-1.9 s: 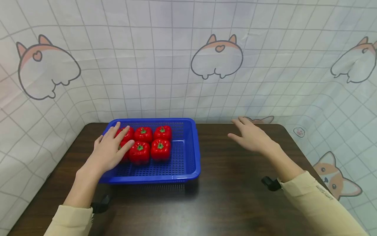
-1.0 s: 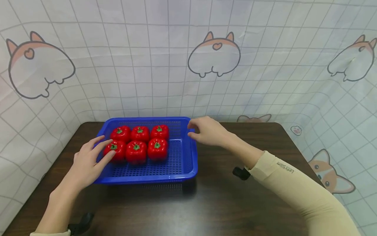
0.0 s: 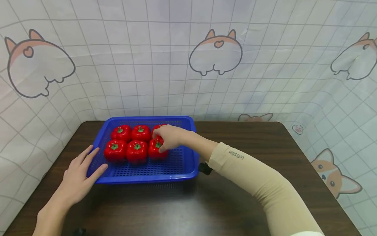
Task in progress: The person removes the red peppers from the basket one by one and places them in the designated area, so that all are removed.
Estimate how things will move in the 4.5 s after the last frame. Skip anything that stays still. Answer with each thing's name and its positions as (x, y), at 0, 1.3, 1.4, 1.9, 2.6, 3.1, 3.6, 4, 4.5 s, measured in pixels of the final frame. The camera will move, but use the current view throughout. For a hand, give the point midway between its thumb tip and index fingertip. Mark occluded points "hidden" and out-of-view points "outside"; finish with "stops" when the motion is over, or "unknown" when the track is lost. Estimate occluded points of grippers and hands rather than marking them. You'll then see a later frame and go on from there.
red bell pepper: (157, 149) (157, 152) (158, 152) (164, 151) (178, 139) (199, 125) (214, 128) (215, 134) (210, 139)
right hand: (158, 144) (155, 148) (156, 150) (162, 148) (176, 137) (197, 123) (212, 126) (211, 131) (207, 135)

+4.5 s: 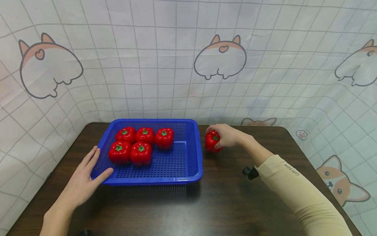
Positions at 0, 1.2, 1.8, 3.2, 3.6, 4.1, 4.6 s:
right hand: (210, 138) (207, 130) (185, 121) (162, 136) (160, 137) (163, 134) (165, 132)

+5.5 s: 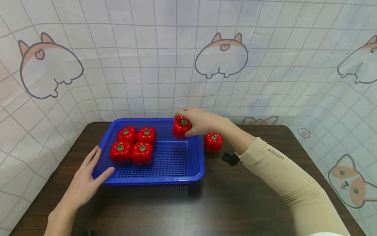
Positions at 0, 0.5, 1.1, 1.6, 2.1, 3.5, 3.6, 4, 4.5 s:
red bell pepper: (183, 128) (198, 127) (215, 124) (231, 122) (241, 127) (233, 141) stops
right hand: (180, 127) (194, 126) (210, 123) (226, 121) (236, 126) (228, 139) (227, 139) (227, 138) (220, 128)

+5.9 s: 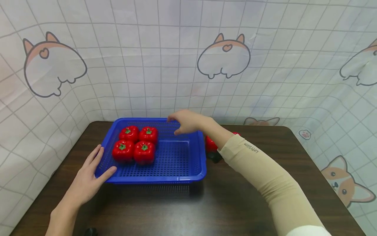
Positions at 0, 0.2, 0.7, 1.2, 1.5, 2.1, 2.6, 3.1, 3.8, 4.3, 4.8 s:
red bell pepper: (144, 152) (144, 152) (144, 152) (144, 153) (144, 153) (144, 153) (146, 155) (152, 155) (162, 153) (174, 150) (192, 142)
right hand: (171, 128) (165, 131) (150, 139) (144, 145) (144, 147) (142, 150) (143, 155) (150, 154) (161, 154) (172, 151) (189, 142)

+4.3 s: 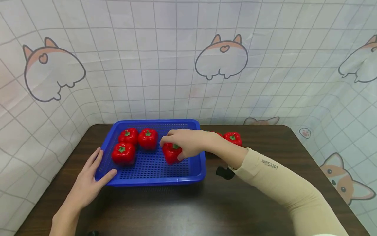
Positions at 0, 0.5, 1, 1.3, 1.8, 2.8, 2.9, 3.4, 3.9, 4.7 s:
red bell pepper: (173, 151) (190, 143) (215, 137) (229, 133) (245, 129) (256, 132) (255, 133) (251, 140) stops
right hand: (170, 152) (187, 143) (212, 136) (224, 133) (240, 128) (250, 132) (249, 133) (246, 138) (244, 139) (237, 127)

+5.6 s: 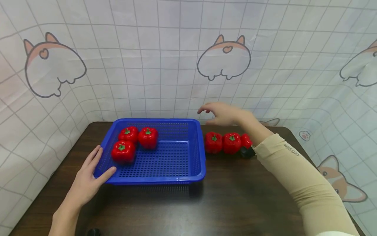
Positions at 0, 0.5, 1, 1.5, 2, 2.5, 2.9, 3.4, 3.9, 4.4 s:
red bell pepper: (148, 138) (148, 138) (148, 138) (148, 138) (147, 138) (151, 141) (156, 143) (157, 142) (163, 138) (173, 136)
right hand: (201, 119) (183, 119) (164, 126) (152, 134) (146, 138) (150, 141) (154, 144) (156, 142) (162, 140) (170, 136)

